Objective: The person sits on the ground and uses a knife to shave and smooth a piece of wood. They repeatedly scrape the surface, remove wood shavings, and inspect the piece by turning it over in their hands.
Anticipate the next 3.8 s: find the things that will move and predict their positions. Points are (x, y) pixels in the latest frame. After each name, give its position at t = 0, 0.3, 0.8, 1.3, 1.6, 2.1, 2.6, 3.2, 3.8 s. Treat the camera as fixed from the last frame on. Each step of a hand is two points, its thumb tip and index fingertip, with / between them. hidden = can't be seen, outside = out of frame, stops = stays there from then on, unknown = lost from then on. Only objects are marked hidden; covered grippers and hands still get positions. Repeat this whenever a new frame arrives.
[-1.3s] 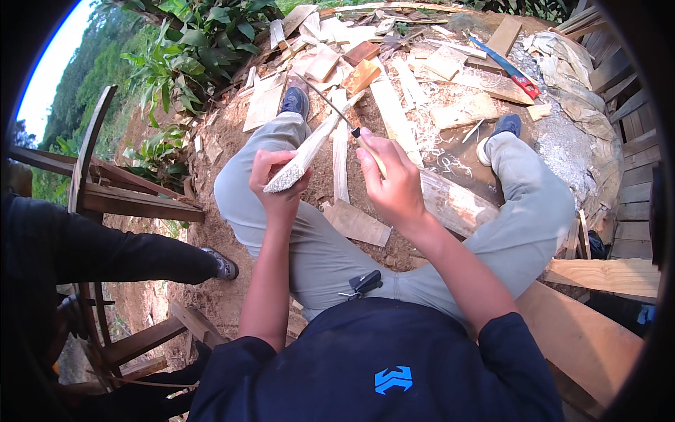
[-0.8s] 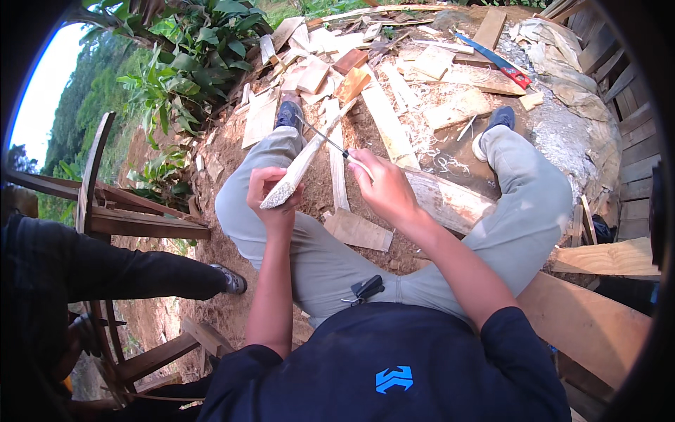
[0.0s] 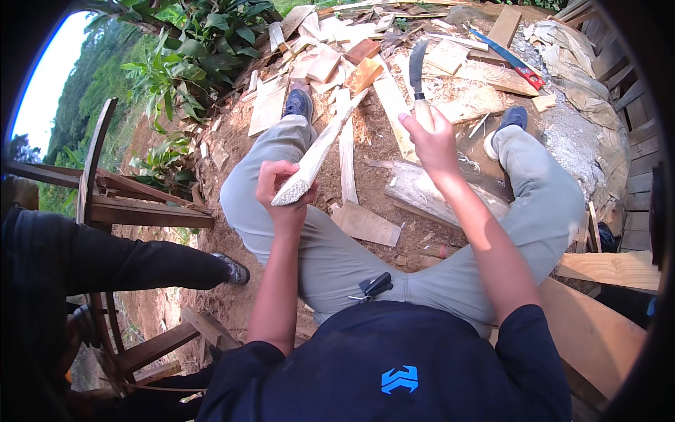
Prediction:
pale flat wooden board: (320, 151) (320, 150) (337, 153) (395, 154) (401, 162) (391, 167) (398, 186) (402, 194) (397, 194)
curved knife with wooden handle: (419, 93) (413, 90) (422, 110) (442, 141) (450, 174) (438, 168) (463, 190) (463, 231) (451, 232)
left hand: (315, 175)/(292, 169) (316, 178)/(294, 170) (345, 187)/(318, 173) (429, 226)/(423, 202) (439, 241)/(437, 222) (408, 218)/(400, 205) (436, 246)/(415, 222) (440, 244)/(422, 227) (433, 243)/(420, 227)
right hand: (392, 126)/(397, 127) (400, 119)/(407, 115) (418, 129)/(417, 141) (437, 155)/(447, 170) (437, 198)/(442, 194) (419, 201)/(427, 192) (464, 194)/(473, 202) (466, 233)/(477, 234) (450, 238)/(464, 236)

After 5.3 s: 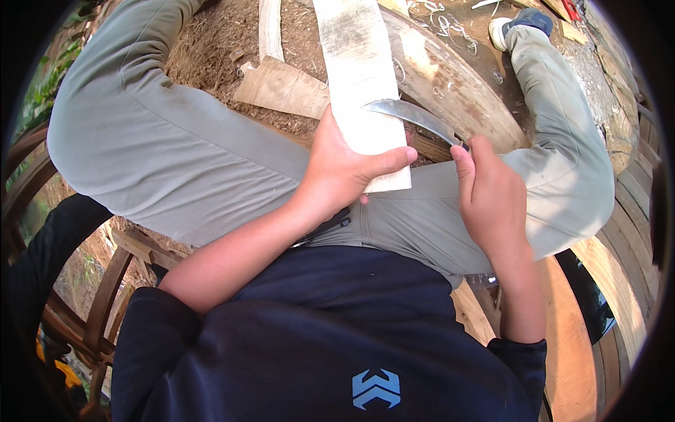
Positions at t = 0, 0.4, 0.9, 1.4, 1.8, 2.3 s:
pale flat wooden board: (355, 51) (342, 47) (340, 41) (345, 37) (345, 39) (341, 46)
curved knife with wooden handle: (451, 141) (427, 124) (404, 82) (418, 96) (438, 73) (418, 93)
left hand: (417, 155)/(382, 113) (395, 136)/(358, 111) (395, 129)/(364, 112) (404, 131)/(378, 111) (408, 135)/(360, 106) (400, 138)/(354, 107)
right hand: (453, 149)/(472, 160) (422, 134)/(449, 146) (402, 96)/(429, 105) (433, 106)/(443, 131) (460, 76)/(479, 85) (429, 97)/(447, 100)

